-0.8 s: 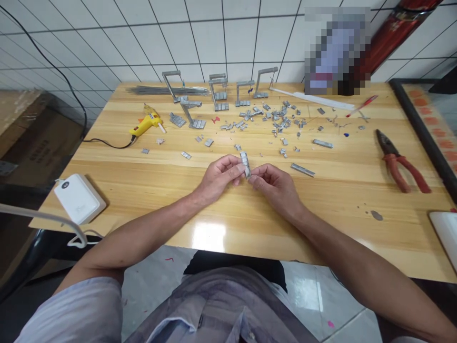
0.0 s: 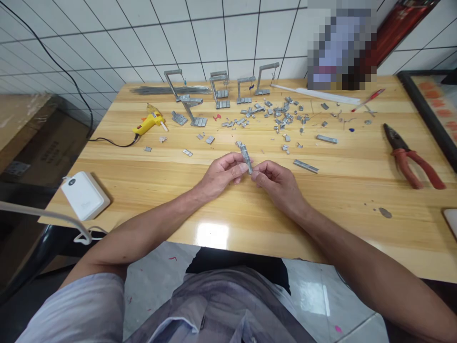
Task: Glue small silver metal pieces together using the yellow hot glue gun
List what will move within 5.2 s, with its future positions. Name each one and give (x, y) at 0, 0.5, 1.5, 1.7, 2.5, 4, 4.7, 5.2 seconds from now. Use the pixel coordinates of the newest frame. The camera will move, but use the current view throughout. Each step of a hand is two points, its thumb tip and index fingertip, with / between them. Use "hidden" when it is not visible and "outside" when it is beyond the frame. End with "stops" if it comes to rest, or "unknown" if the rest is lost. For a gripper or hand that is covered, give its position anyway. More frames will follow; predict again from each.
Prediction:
long silver staple strip: (246, 158) (240, 150) (216, 152) (216, 152) (215, 154) (242, 173) (244, 185) (251, 185)
left hand: (251, 166)/(249, 164) (245, 157)/(240, 157) (217, 159)/(215, 161) (216, 159)/(215, 161) (217, 160)/(219, 159) (255, 187)/(238, 192) (216, 156)/(223, 156) (225, 164)/(232, 167)
right hand: (251, 174)/(254, 178) (256, 169)/(257, 171) (251, 178)/(251, 181) (251, 177)/(250, 181) (250, 178)/(249, 180) (242, 184)/(247, 175) (254, 186)/(245, 186) (259, 187)/(257, 182)

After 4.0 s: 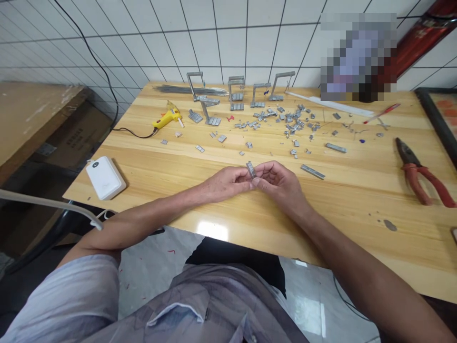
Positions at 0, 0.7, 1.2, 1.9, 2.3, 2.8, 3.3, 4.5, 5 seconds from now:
long silver staple strip: (251, 171) (251, 183) (258, 184) stops
left hand: (261, 185)/(245, 188) (227, 154)/(233, 154) (235, 162)/(240, 165) (239, 169)/(240, 168) (239, 174)/(242, 174) (242, 172)/(243, 174) (243, 172)/(242, 172) (245, 164)/(238, 172) (241, 169)/(240, 174)
right hand: (250, 181)/(255, 173) (260, 185)/(252, 185) (265, 186)/(263, 182) (262, 185)/(262, 182) (258, 183)/(258, 185) stops

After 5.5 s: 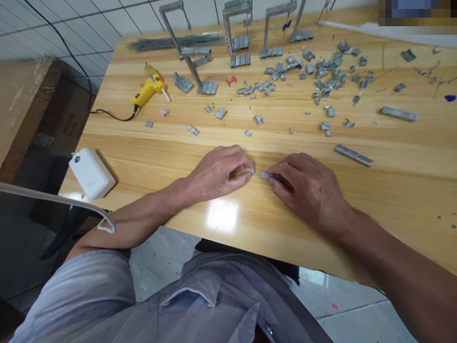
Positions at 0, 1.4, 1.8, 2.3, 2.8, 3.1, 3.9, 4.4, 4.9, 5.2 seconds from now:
right hand: (272, 176)/(269, 176) (269, 177)/(267, 177) (310, 148)/(300, 151) (270, 176)/(266, 174) (271, 177)/(268, 175) (272, 176)/(270, 176) stops

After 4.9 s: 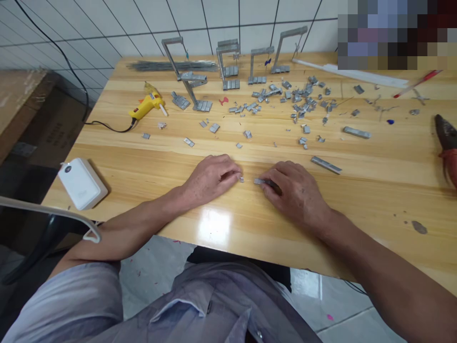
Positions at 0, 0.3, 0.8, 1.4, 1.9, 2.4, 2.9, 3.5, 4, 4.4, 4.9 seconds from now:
small silver metal piece: (241, 179) (242, 179) (242, 177) (239, 189) hidden hidden hidden hidden hidden (237, 177) (237, 177)
small silver metal piece: (305, 146) (305, 146) (305, 146) (305, 146) (305, 146) (305, 146) (306, 139) (287, 147) (243, 168) (250, 158) (255, 158)
left hand: (239, 174)/(240, 177) (239, 176)/(242, 175) (237, 179)/(241, 178) (238, 187)/(237, 191) (239, 175)/(238, 180) (238, 174)/(241, 178) (237, 173)/(239, 178) (235, 170)/(240, 172) (245, 178)/(244, 169) (228, 152)/(232, 149) (222, 147)/(225, 137)
right hand: (263, 181)/(261, 181) (263, 182)/(261, 181) (263, 182)/(261, 182) (263, 182)/(261, 182) (264, 179)/(263, 180) (323, 141)/(313, 141) (313, 137)/(309, 143) (286, 146)/(296, 149) (238, 168)/(250, 172) (247, 159)/(255, 161) (254, 158)/(259, 163)

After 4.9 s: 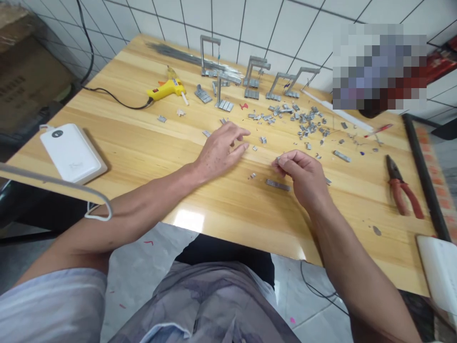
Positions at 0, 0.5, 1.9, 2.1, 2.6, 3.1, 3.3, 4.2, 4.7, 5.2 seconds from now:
small silver metal piece: (277, 160) (261, 164) (245, 162) (245, 162) (245, 162) (245, 162) (245, 162) hidden hidden hidden
yellow hot glue gun: (167, 90) (167, 90) (167, 90) (167, 90) (169, 86) (170, 62) (214, 148) (223, 175) stops
left hand: (245, 146)/(249, 138) (265, 168)/(261, 165) (238, 139)/(230, 145) (226, 116)/(216, 131) (162, 94)/(159, 84) (160, 84)/(164, 65) (200, 149)/(206, 141) (207, 174)/(222, 165) (206, 170)/(222, 167) (207, 168)/(222, 167)
right hand: (276, 160)/(279, 165) (265, 166)/(262, 170) (274, 168)/(271, 167) (275, 167)/(271, 166) (271, 169)/(268, 170) (274, 167)/(270, 168) (281, 165)/(278, 165) (285, 174)/(280, 176) (282, 175)/(276, 176) (281, 175)/(276, 177)

